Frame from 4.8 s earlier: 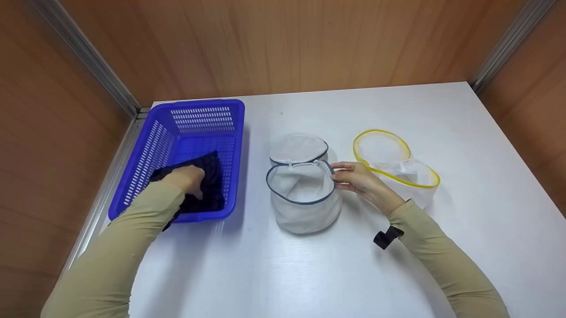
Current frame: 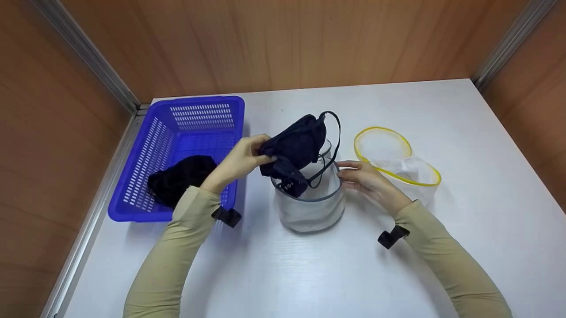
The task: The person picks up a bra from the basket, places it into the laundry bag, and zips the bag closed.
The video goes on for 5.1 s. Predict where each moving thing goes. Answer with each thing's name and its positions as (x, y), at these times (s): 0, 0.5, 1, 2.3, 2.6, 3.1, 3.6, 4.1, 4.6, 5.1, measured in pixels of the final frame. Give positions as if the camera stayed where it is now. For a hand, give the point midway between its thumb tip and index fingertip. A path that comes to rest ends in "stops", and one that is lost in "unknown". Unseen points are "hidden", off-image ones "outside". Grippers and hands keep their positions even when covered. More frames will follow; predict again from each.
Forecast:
navy blue lace bra: (294, 152) (292, 167) (293, 180) (304, 197) (306, 197) (315, 195) (314, 196) (309, 198) (308, 193) (308, 193)
left hand: (272, 156) (272, 167) (279, 177) (299, 191) (303, 190) (309, 197) (316, 202) (314, 199) (291, 176) (272, 178)

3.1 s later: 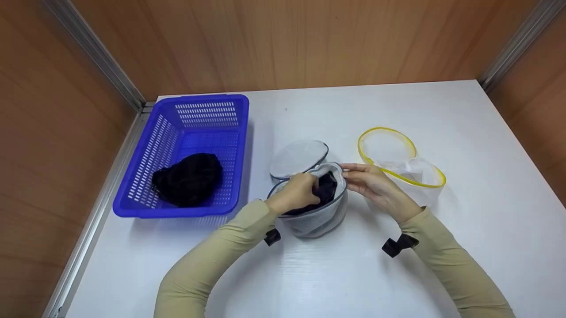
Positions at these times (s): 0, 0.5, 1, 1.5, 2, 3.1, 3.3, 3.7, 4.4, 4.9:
left hand: (312, 197) (319, 202) (317, 199) (295, 175) (276, 177) (270, 186) (270, 183) (269, 176) (271, 174) (270, 171)
right hand: (338, 171) (339, 171) (340, 171) (342, 172) (344, 174) (348, 174) (349, 173) (352, 172) (353, 171) (352, 166)

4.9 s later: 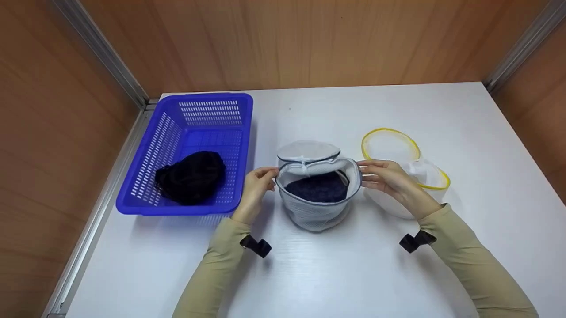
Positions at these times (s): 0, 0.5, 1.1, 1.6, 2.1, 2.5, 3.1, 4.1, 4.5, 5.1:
white mesh laundry bag with blue-gray trim: (317, 191) (314, 190) (315, 189) (317, 187) (317, 182) (318, 180) (321, 184) (326, 200) stops
left hand: (274, 171) (270, 165) (274, 158) (274, 154) (276, 154) (273, 158) (280, 166) (281, 182) (289, 168) (307, 168)
right hand: (356, 167) (349, 155) (337, 149) (342, 143) (344, 139) (347, 140) (357, 149) (353, 160) (351, 152) (334, 154)

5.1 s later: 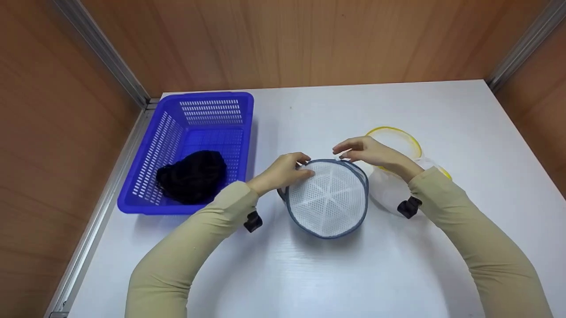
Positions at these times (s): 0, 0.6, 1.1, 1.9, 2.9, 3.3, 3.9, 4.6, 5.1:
white mesh laundry bag with blue-gray trim: (326, 199) (327, 204) (326, 206) (326, 202) (318, 190) stops
left hand: (308, 167) (309, 174) (308, 176) (298, 178) (278, 176) (278, 177) (284, 160) (330, 154) (337, 163)
right hand: (335, 153) (332, 165) (337, 168) (349, 166) (357, 174) stops

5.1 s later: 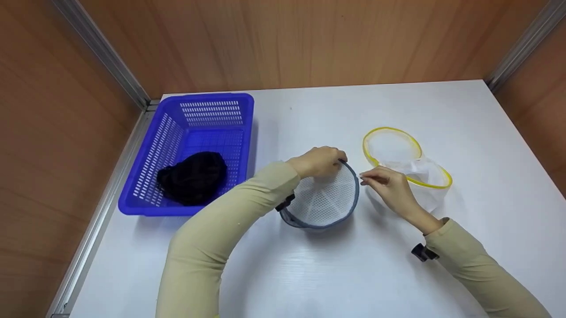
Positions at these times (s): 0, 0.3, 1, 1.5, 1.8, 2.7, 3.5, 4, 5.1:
white mesh laundry bag with blue-gray trim: (320, 193) (320, 199) (329, 216) (327, 208) (324, 201) (321, 191) (319, 190) (321, 192) (327, 211)
left hand: (339, 164) (333, 169) (324, 178) (310, 173) (300, 169) (284, 168) (290, 158) (336, 154) (328, 174)

